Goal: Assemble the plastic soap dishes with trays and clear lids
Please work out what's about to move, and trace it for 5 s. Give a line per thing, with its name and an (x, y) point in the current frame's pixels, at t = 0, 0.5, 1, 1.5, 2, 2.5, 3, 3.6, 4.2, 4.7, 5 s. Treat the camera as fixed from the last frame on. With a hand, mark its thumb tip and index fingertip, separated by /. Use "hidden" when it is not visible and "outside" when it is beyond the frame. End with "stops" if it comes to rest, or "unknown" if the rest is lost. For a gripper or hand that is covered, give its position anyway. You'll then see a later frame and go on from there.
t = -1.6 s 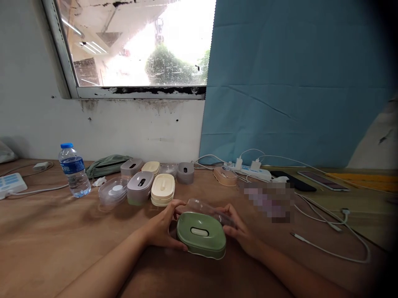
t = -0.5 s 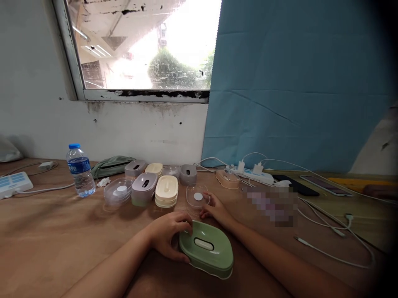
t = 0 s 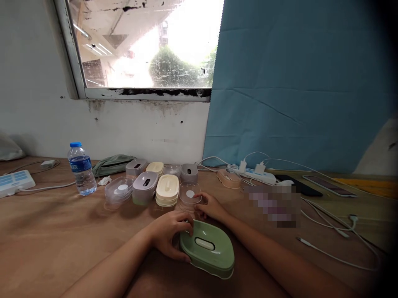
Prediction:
green slotted soap dish shell: (207, 247) (208, 242) (210, 231) (211, 233) (212, 234) (227, 192) (212, 166) (188, 164) stops
cream oval soap tray: (213, 274) (214, 267) (214, 246) (214, 251) (212, 257) (211, 245) (210, 244) (205, 243) (205, 243) (204, 233) (204, 228)
left hand: (190, 271)/(194, 238) (192, 260)/(192, 237) (197, 248)/(197, 225) (193, 250)/(195, 216) (190, 260)/(196, 213) (188, 265)/(199, 218) (190, 267)/(200, 229) (190, 266)/(198, 235) (191, 267)/(196, 240) (193, 252)/(193, 237) (192, 239)/(192, 228)
right hand: (196, 207)/(194, 197) (211, 207)/(209, 205) (223, 241)/(212, 216) (223, 248)/(215, 219) (224, 243)/(218, 219) (234, 202)/(231, 202) (208, 178)/(210, 172) (185, 171)/(191, 167) (182, 173)/(188, 169) (197, 199)/(196, 198) (223, 251)/(216, 240)

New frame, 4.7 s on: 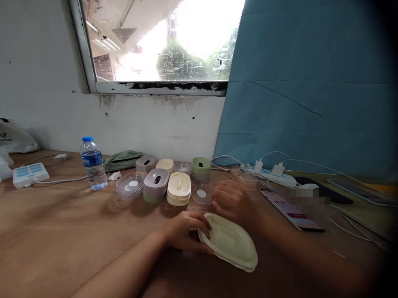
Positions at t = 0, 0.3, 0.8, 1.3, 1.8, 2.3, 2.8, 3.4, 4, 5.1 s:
cream oval soap tray: (228, 241) (230, 235) (234, 202) (227, 180) (219, 175) (222, 177) stops
pink slotted soap dish shell: (244, 180) (244, 180) (244, 180) (244, 180) (244, 180) (240, 179) (245, 175) (229, 236) (226, 243) (227, 246)
clear lid with round sticker: (244, 175) (244, 175) (244, 175) (244, 175) (244, 175) (241, 175) (248, 172) (228, 228) (246, 204) (205, 191)
cream oval soap tray: hidden hidden hidden hidden hidden hidden hidden (229, 237) (229, 268) (228, 272)
left hand: (213, 259)/(212, 242) (212, 245)/(211, 232) (196, 206)/(196, 196) (203, 217)/(201, 219) (203, 222)/(201, 224) (202, 227)/(202, 228) (202, 227)/(202, 228) (221, 265)/(209, 207) (209, 269)/(209, 213) (208, 268)/(210, 221)
right hand: (215, 201)/(213, 199) (248, 261)/(239, 247) (243, 230)/(242, 224) (219, 188)/(221, 187) (221, 181)/(219, 174) (237, 182)/(244, 177) (246, 180)/(259, 178) (248, 259)/(253, 236) (271, 205)/(256, 205) (211, 194)/(216, 194)

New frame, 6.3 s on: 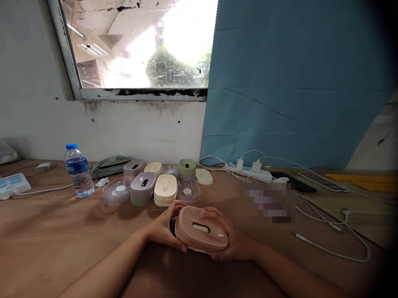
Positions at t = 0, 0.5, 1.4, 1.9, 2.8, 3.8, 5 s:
pink slotted soap dish shell: (202, 229) (216, 203) (212, 198) stops
cream oval soap tray: (198, 250) (200, 236) (201, 237) (202, 231) (212, 168) (202, 171) (204, 172)
left hand: (183, 255)/(187, 207) (182, 260)/(190, 212) (184, 260)/(193, 217) (188, 246)/(188, 231) (182, 216)/(187, 215) (183, 220)/(187, 218) (183, 226)/(176, 230)
right hand: (215, 262)/(202, 218) (224, 222)/(218, 202) (219, 211)/(218, 199) (220, 229)/(216, 223) (215, 186)/(212, 184) (204, 170)/(202, 169) (227, 218)/(237, 222)

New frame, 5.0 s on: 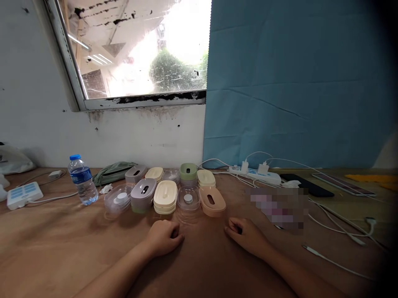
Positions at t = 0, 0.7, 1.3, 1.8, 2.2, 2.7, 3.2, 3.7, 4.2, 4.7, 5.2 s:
cream oval soap tray: (206, 176) (206, 176) (206, 176) (206, 176) (206, 176) (206, 176) (204, 177) (215, 169) (189, 239) (196, 240) (197, 246)
right hand: (228, 227)/(238, 232) (233, 224)/(243, 229) (236, 225)/(244, 229) (236, 226)/(244, 229) (236, 213)/(239, 214) (217, 184)/(212, 181) (213, 185)/(209, 182) (219, 181)/(218, 178) (218, 249)/(206, 247) (218, 229)/(209, 222) (215, 215)/(221, 211)

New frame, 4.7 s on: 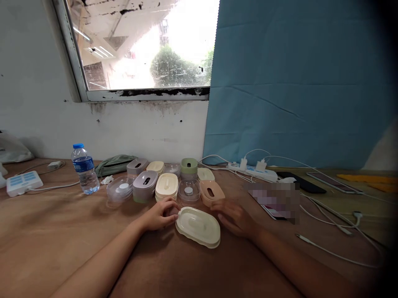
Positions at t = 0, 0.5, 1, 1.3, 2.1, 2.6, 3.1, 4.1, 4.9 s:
pink slotted soap dish shell: (211, 193) (214, 196) (223, 190) (205, 228) (199, 231) stops
clear lid with round sticker: (189, 190) (189, 190) (189, 190) (189, 190) (189, 190) (189, 190) (189, 190) (197, 180) (203, 202)
cream oval soap tray: (198, 227) (199, 232) (201, 234) (199, 249) (196, 252) (198, 252) (200, 252) stops
left hand: (177, 217)/(181, 212) (180, 245)/(182, 229) (182, 229)/(183, 217) (174, 210)/(174, 207) (185, 252)/(190, 212) (184, 256)/(192, 216) (184, 257)/(193, 219) (185, 259)/(195, 221) (184, 257)/(191, 209)
right hand: (219, 217)/(210, 211) (215, 206)/(221, 202) (230, 202)/(229, 190) (224, 250)/(210, 219) (220, 257)/(198, 226) (217, 262)/(197, 220) (220, 259)/(201, 217) (209, 192)/(207, 190) (226, 206)/(225, 204)

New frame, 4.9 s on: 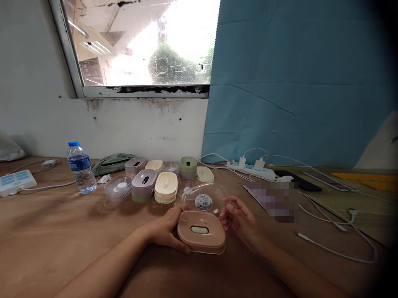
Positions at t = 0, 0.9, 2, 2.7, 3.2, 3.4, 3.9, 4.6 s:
pink slotted soap dish shell: (201, 232) (201, 232) (200, 231) (199, 233) (202, 232) (217, 228) (229, 196) (226, 175)
clear lid with round sticker: (204, 201) (200, 224) (200, 224) (199, 225) (201, 226) (217, 220) (231, 190) (227, 170)
cream oval soap tray: (203, 252) (202, 252) (200, 251) (199, 253) (201, 255) (216, 228) hidden hidden
left hand: (185, 257)/(191, 209) (186, 258)/(194, 211) (185, 254)/(196, 208) (182, 253)/(194, 207) (183, 254)/(193, 205) (184, 253)/(190, 201) (185, 249)/(194, 212) (186, 249)/(195, 214)
right hand: (228, 205)/(227, 203) (215, 230)/(231, 230) (217, 256)/(201, 220) (214, 259)/(198, 228) (219, 262)/(203, 234) (231, 251)/(217, 224) (230, 208)/(229, 188) (224, 180)/(224, 169)

